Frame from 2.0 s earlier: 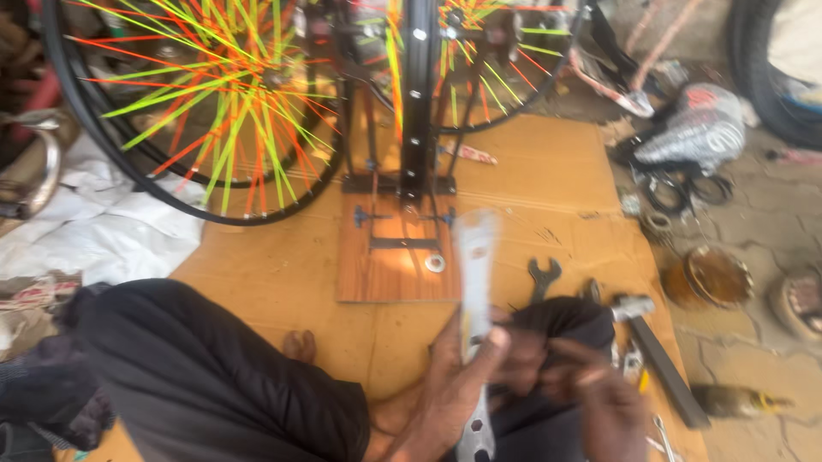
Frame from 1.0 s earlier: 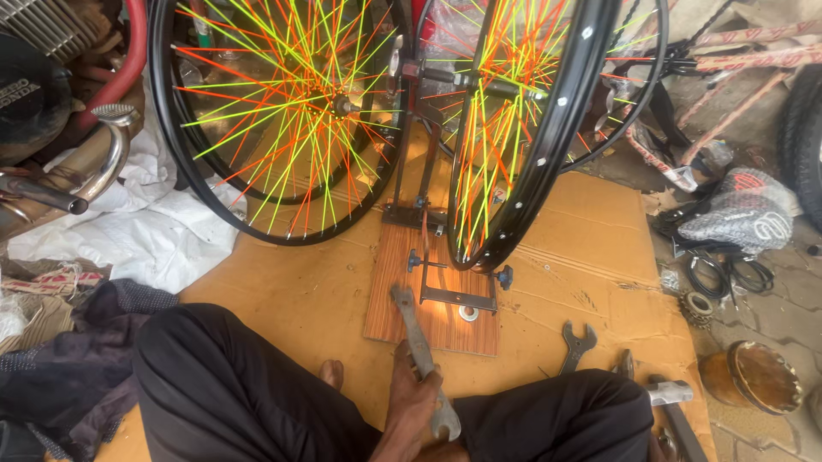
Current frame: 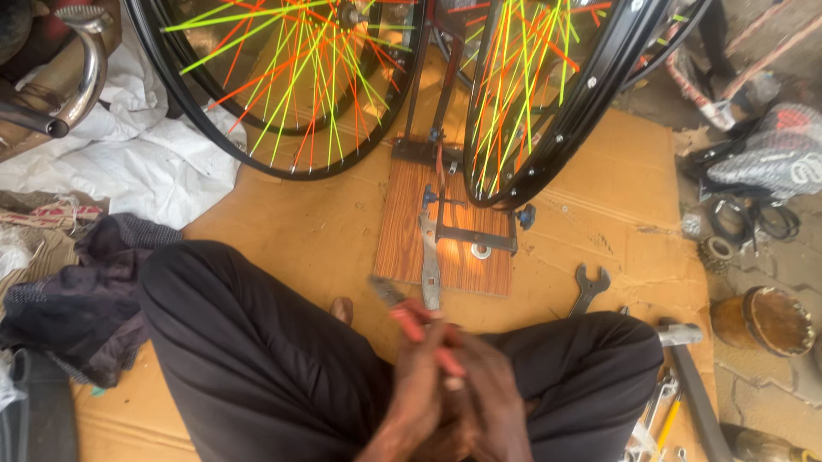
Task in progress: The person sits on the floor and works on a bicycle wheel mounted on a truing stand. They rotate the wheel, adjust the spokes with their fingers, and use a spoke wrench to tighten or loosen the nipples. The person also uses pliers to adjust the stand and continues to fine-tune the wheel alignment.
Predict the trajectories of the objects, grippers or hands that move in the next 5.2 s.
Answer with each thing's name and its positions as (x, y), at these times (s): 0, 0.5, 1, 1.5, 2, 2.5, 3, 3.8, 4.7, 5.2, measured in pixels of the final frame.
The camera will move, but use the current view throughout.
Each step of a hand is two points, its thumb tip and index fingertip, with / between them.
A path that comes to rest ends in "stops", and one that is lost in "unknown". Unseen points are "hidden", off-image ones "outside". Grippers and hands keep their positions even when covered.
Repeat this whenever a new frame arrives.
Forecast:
flat silver cone wrench: (432, 295) (433, 288) (433, 284) (436, 290) (434, 288) (460, 334) (594, 222) (542, 143) (544, 155) (552, 213)
red-handled pliers: (416, 323) (337, 246) (412, 95) (479, 61) (487, 39) (472, 45) (448, 47) (456, 49) (463, 49) (472, 55)
left hand: (439, 313)/(438, 312) (357, 263)/(363, 250) (430, 142)/(434, 116) (476, 79)/(466, 68) (488, 85)/(466, 56) (480, 84)/(455, 49) (476, 65)/(453, 84) (461, 79)/(458, 73) (471, 82)/(453, 44) (480, 63)/(467, 69)
right hand: (456, 379)/(450, 349) (424, 324)/(448, 296) (438, 312)/(447, 297) (438, 313)/(444, 301) (437, 314)/(445, 299) (461, 355)/(464, 340) (562, 293)/(574, 260) (526, 181)/(537, 143) (526, 181)/(549, 137) (545, 191)/(544, 171)

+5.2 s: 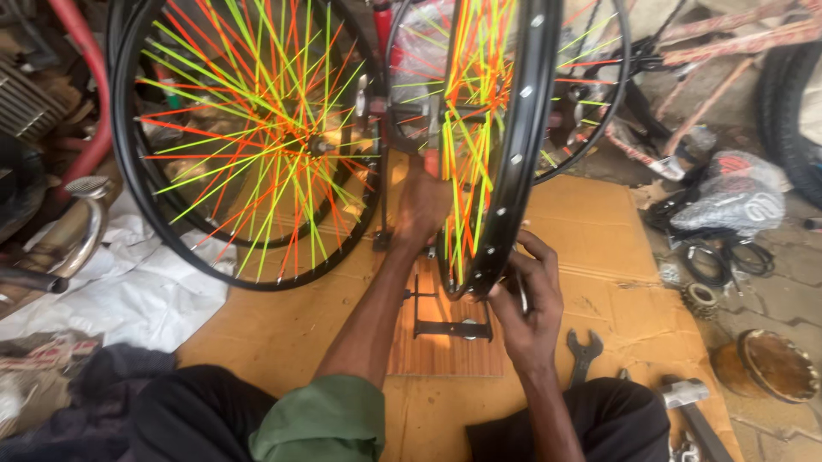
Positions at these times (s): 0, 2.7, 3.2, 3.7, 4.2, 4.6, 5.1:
flat silver cone wrench: (521, 289) hidden hidden hidden (549, 287) (530, 302) (531, 300)
red-handled pliers: (432, 154) (442, 156) (438, 159) (436, 156) (422, 161) (342, 245) (372, 335)
left hand: (439, 161)/(430, 165) (449, 186)/(432, 161) (444, 191)/(431, 167) (442, 190)/(427, 159) (432, 186)/(418, 158) (357, 240)/(353, 250) (360, 294)/(337, 294)

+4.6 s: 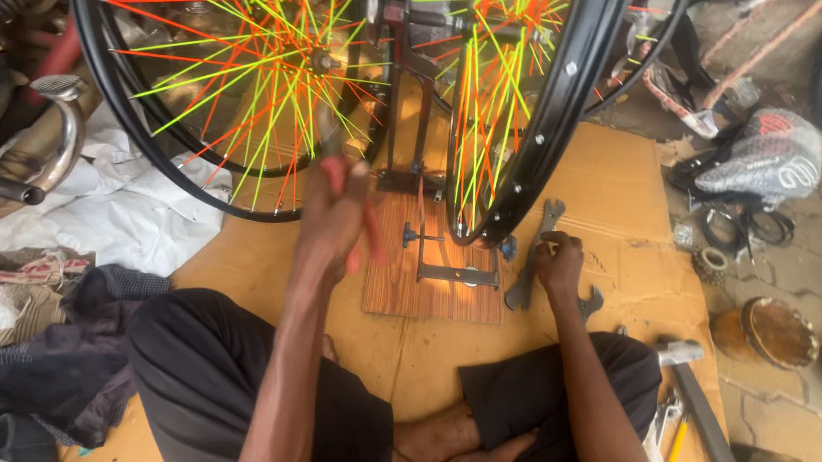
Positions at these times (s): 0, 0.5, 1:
red-handled pliers: (344, 180) (371, 275) hidden
black bicycle wheel with neon spokes: (520, 71) (520, 71) (517, 122)
left hand: (361, 175)/(356, 186) (361, 233)/(338, 232) (538, 74)/(541, 41)
right hand: (539, 238)/(544, 226) (454, 286)/(460, 269) (462, 280)/(467, 265)

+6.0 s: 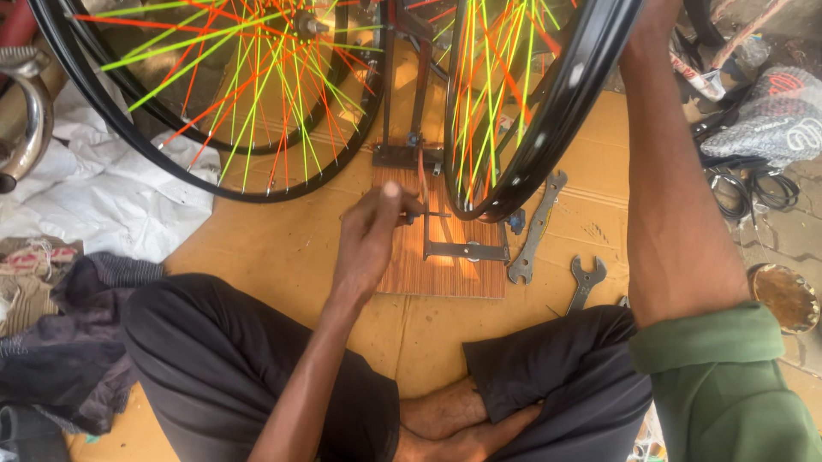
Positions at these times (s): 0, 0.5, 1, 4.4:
metal truing gauge with blue knobs: (466, 250) (470, 249) (469, 250) (457, 231)
left hand: (390, 188)/(414, 203) (361, 177)/(412, 206) (431, 253)/(446, 181) (424, 197)/(421, 190)

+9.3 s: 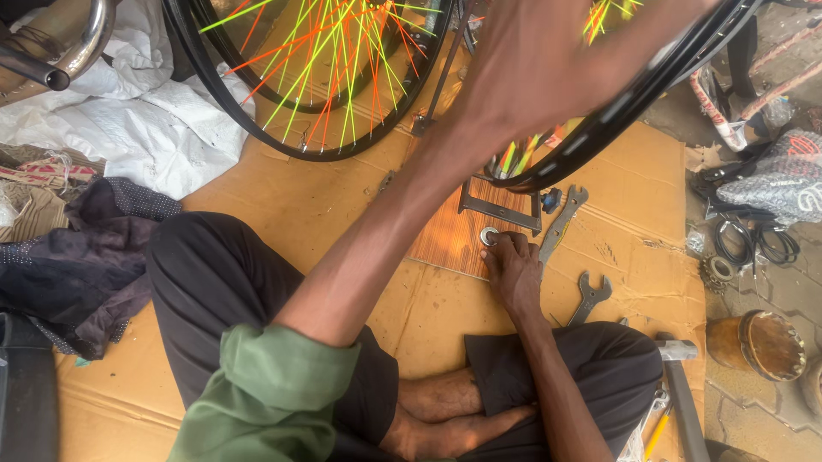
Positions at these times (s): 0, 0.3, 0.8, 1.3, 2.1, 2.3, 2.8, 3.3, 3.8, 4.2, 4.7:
black bicycle wheel with neon spokes: (597, 77) (613, 69) (597, 56) (595, 54) (564, 34) (590, 15) outside outside outside outside outside
round silver spoke wrench: (489, 236) (489, 236) (490, 237) (523, 230) (587, 151) (593, 112) hidden hidden hidden hidden hidden
left hand: (697, 7)/(620, 17) (700, 55)/(616, 51) (601, 136)/(583, 143) (568, 144)/(532, 143) (488, 197)/(482, 189) (506, 193)/(497, 181) (551, 147)/(561, 101) (565, 135)/(579, 73) (560, 138)/(575, 79) (616, 89)/(597, 7) (564, 134)/(567, 109)
right hand: (484, 254)/(491, 240) (483, 254)/(491, 239) (483, 255)/(492, 240) (517, 235)/(516, 231) (566, 168)/(637, 123) (566, 137)/(616, 87) outside outside outside (643, 14)/outside outside

